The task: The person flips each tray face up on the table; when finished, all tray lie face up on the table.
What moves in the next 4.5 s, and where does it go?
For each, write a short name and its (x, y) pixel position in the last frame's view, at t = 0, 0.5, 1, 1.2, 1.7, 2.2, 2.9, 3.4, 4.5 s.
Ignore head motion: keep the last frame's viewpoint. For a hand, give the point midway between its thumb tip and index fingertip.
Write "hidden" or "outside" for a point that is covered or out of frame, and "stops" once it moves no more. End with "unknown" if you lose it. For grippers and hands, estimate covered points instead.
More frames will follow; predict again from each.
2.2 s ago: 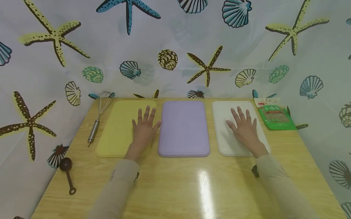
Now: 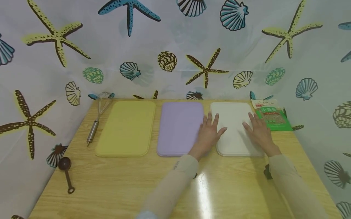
left hand: (208, 119) (212, 121) (211, 122) (210, 123) (210, 127) (209, 131) (208, 130) (208, 130) (215, 137)
right hand: (230, 117) (233, 118) (234, 118) (233, 119) (233, 122) (234, 122) (241, 120) (242, 118) (242, 112)

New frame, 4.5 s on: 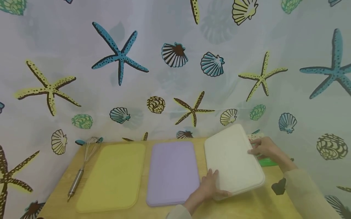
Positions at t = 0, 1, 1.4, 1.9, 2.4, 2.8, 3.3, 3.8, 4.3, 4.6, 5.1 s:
white tray: (231, 162) (230, 156) (230, 152) (225, 153) (221, 158) (221, 161) (219, 160) (217, 161) (222, 162) (225, 161) (230, 163)
left hand: (209, 174) (214, 176) (217, 170) (214, 152) (209, 153) (205, 157) (201, 156) (196, 159) (194, 163) (194, 166) (196, 171)
right hand: (233, 145) (224, 133) (217, 132) (205, 132) (200, 134) (199, 135) (219, 162) (217, 166) (224, 163) (229, 162) (236, 160)

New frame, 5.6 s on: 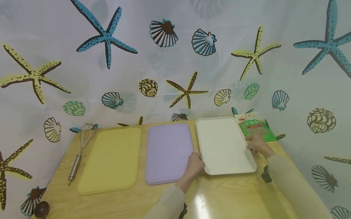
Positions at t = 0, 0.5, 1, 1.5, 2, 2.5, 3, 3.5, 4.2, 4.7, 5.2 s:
left hand: (191, 159) (191, 159) (191, 159) (191, 159) (189, 158) (162, 144) (147, 150) (147, 153) stops
right hand: (231, 140) (231, 140) (231, 141) (231, 142) (232, 142) (214, 135) (191, 136) (180, 140) (177, 144) (180, 143) (181, 140)

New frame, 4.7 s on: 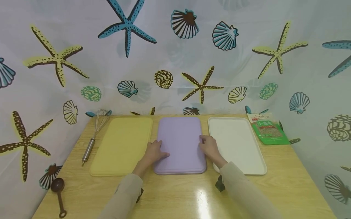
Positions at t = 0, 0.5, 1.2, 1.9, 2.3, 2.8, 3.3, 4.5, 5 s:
purple tray: (180, 144) (180, 144) (180, 143) (181, 139) (181, 137) (183, 134) (184, 129) (172, 138) (174, 143)
left hand: (157, 144) (157, 145) (159, 158) (159, 159) (161, 159) (166, 155) (173, 145) (147, 139) (145, 145)
right hand: (190, 137) (191, 135) (190, 131) (187, 126) (185, 121) (182, 116) (175, 114) (181, 140) (184, 144)

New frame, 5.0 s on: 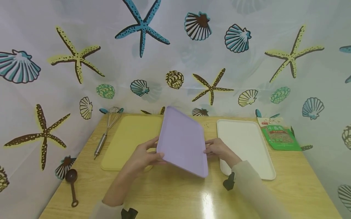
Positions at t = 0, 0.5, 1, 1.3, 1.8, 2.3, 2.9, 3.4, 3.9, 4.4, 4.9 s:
purple tray: (183, 142) (187, 140) (189, 142) (189, 143) (189, 144) stops
left hand: (155, 142) (153, 146) (154, 151) (154, 153) (154, 154) (154, 154) (155, 155) (154, 155) (155, 155) (137, 145) (118, 142)
right hand: (192, 144) (198, 138) (200, 138) (200, 138) (199, 138) (200, 139) (200, 140) (200, 140) (202, 143) (192, 133) (164, 135)

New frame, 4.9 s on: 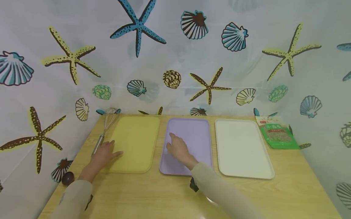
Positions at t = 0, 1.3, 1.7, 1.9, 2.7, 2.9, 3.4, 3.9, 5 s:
yellow tray: (130, 144) (130, 144) (131, 143) (131, 144) (133, 143) (134, 143) (134, 142) (136, 141) (141, 135)
left hand: (115, 143) (115, 144) (115, 144) (115, 144) (115, 147) (116, 150) (115, 158) (116, 159) (132, 149)
right hand: (162, 135) (142, 149) (143, 145) (147, 142) (147, 136) (147, 136) (146, 134) (146, 132) (140, 120)

